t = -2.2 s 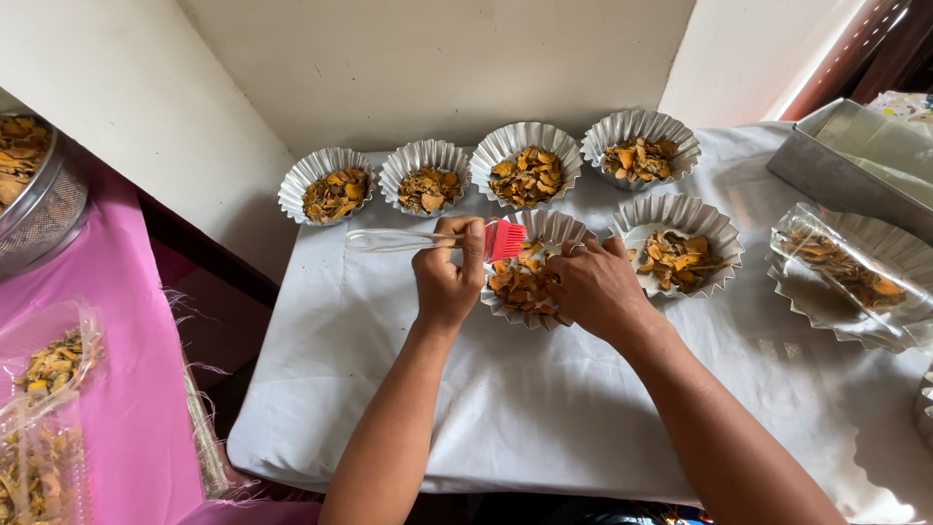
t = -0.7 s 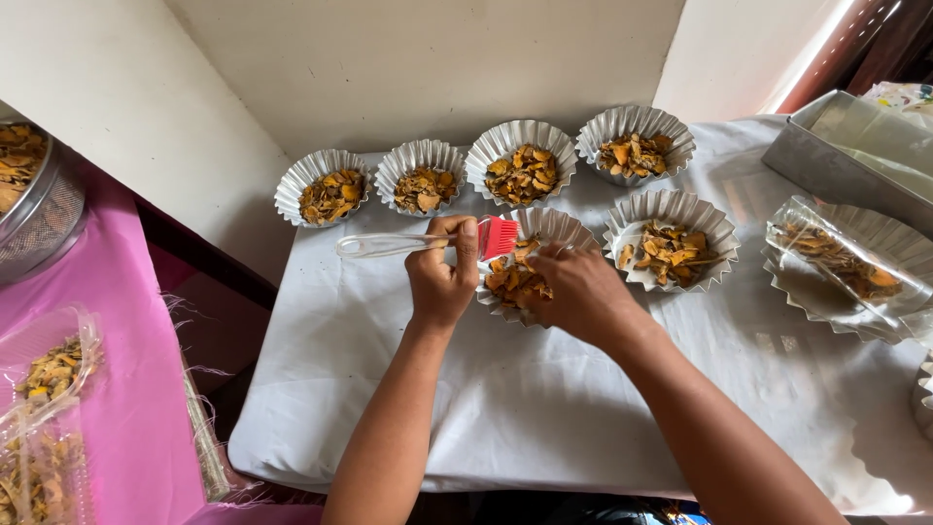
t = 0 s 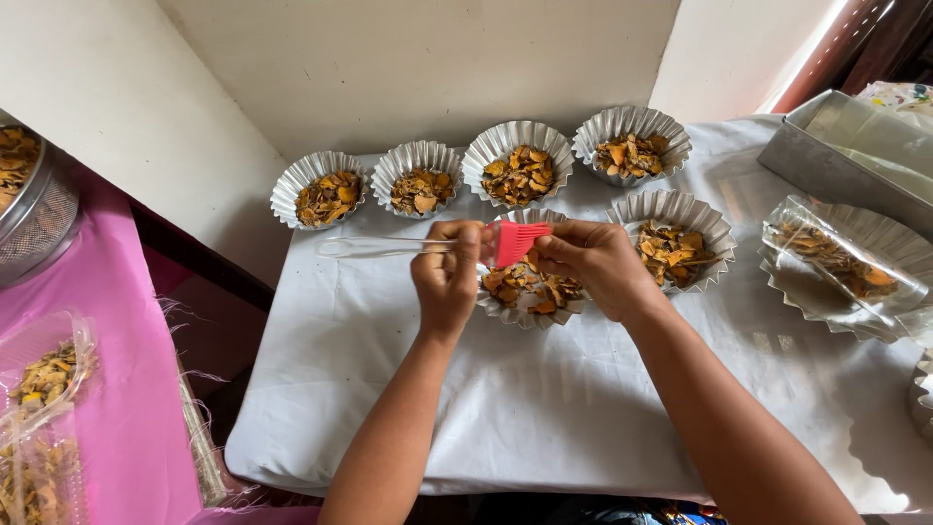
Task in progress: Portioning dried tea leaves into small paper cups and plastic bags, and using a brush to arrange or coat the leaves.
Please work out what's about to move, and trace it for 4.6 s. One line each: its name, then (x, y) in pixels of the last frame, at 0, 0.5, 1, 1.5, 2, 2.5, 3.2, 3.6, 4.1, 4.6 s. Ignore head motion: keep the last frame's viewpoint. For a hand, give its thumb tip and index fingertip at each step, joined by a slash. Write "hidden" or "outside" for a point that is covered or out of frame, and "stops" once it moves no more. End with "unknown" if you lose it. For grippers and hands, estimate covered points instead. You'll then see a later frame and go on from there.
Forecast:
left hand: (477, 228)/(490, 232) (480, 229)/(489, 235) (466, 226)/(473, 231) (459, 220)/(466, 224) (455, 223)/(465, 229) (479, 223)/(490, 230) (467, 222)/(474, 233) (468, 219)/(475, 232) (484, 226)/(490, 236) (465, 220)/(472, 230)
right hand: (538, 240)/(532, 232) (558, 230)/(555, 214) (619, 230)/(616, 209) (520, 296)/(516, 278) (540, 259)/(534, 246) (541, 252)/(536, 236) (616, 239)/(619, 222) (553, 299)/(549, 289) (557, 240)/(559, 227) (561, 261)/(554, 243)

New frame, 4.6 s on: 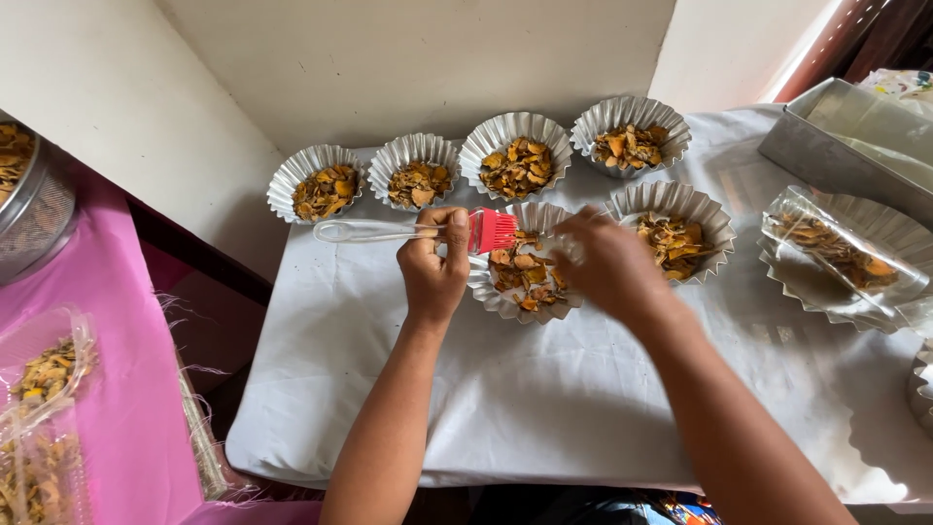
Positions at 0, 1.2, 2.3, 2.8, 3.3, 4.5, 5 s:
red silicone brush with clear handle: (417, 230) (419, 236) (410, 234) (426, 233) (417, 231) (410, 229) (490, 244)
pinch of dried orange-brown leaves: hidden hidden (541, 227) (567, 204) hidden hidden hidden
left hand: (457, 215)/(464, 225) (460, 222)/(466, 226) (452, 214)/(467, 220) (470, 222)/(477, 233) (456, 218)/(466, 230) (451, 217)/(459, 222) (523, 250)/(519, 260)
right hand: (555, 255)/(548, 237) (666, 233)/(660, 215) (537, 239)/(535, 225) (565, 218)/(565, 202) (596, 247)/(590, 211) (614, 223)/(608, 210) (629, 225)/(621, 219)

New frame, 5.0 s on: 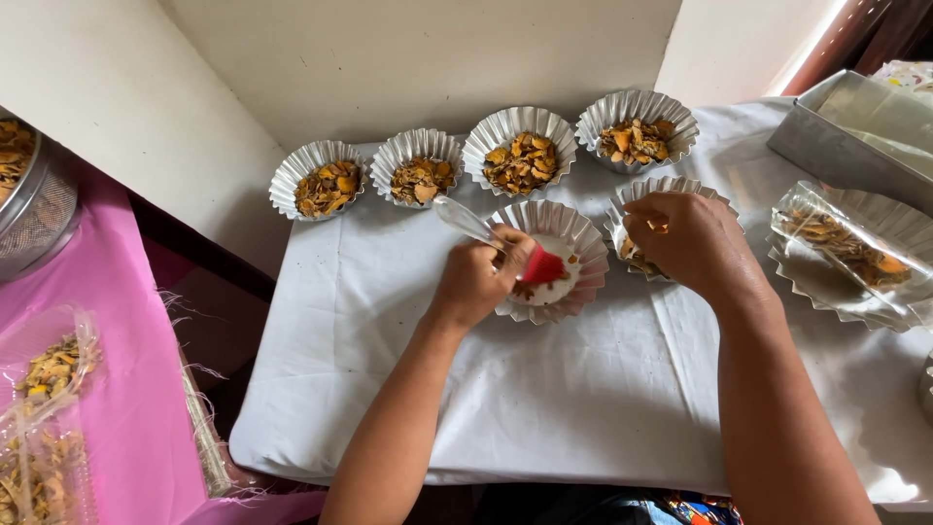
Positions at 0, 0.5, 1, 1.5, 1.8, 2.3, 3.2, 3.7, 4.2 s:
red silicone brush with clear handle: (496, 239) (475, 229) (419, 214) (372, 222) (373, 222) (386, 224) (395, 221) (392, 219) (384, 219)
pinch of dried orange-brown leaves: hidden hidden hidden (500, 272) (500, 270) (514, 230) hidden hidden hidden
left hand: (529, 245)/(524, 255) (521, 229)/(515, 232) (473, 205)/(478, 217) (409, 193)/(418, 195) (412, 194)/(418, 194) (424, 196)/(438, 199) (436, 202)/(446, 209) (434, 201)/(444, 205) (425, 196)/(437, 202)
right hand: (637, 220)/(628, 214) (626, 224)/(617, 215) (579, 238)/(575, 218) (500, 285)/(499, 262) (504, 275)/(504, 271) (514, 238)/(511, 236) (680, 209)/(662, 209) (695, 202)/(707, 227) (508, 289)/(499, 260)

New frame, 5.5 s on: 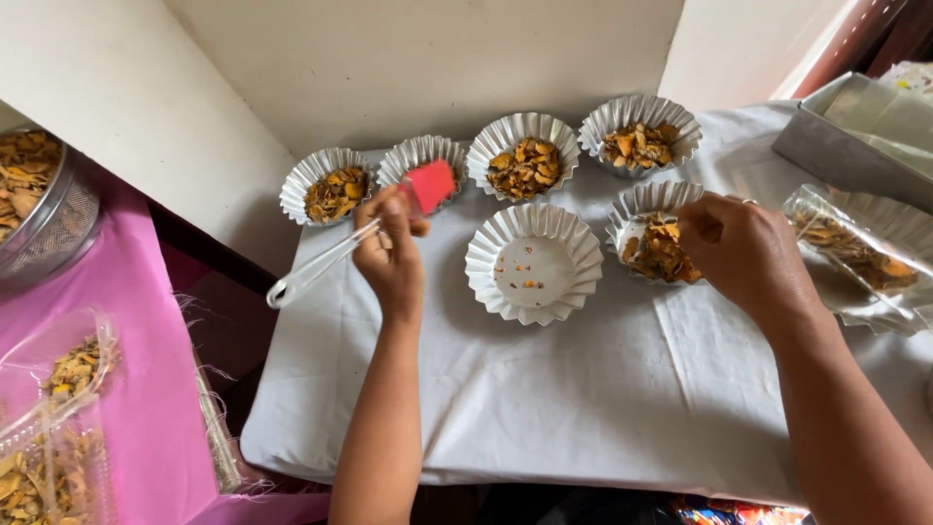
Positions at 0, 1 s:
red silicone brush with clear handle: (364, 232) (390, 175)
left hand: (391, 207)/(396, 196) (379, 182)/(371, 171)
right hand: (693, 227)/(678, 223) (668, 230)/(674, 217)

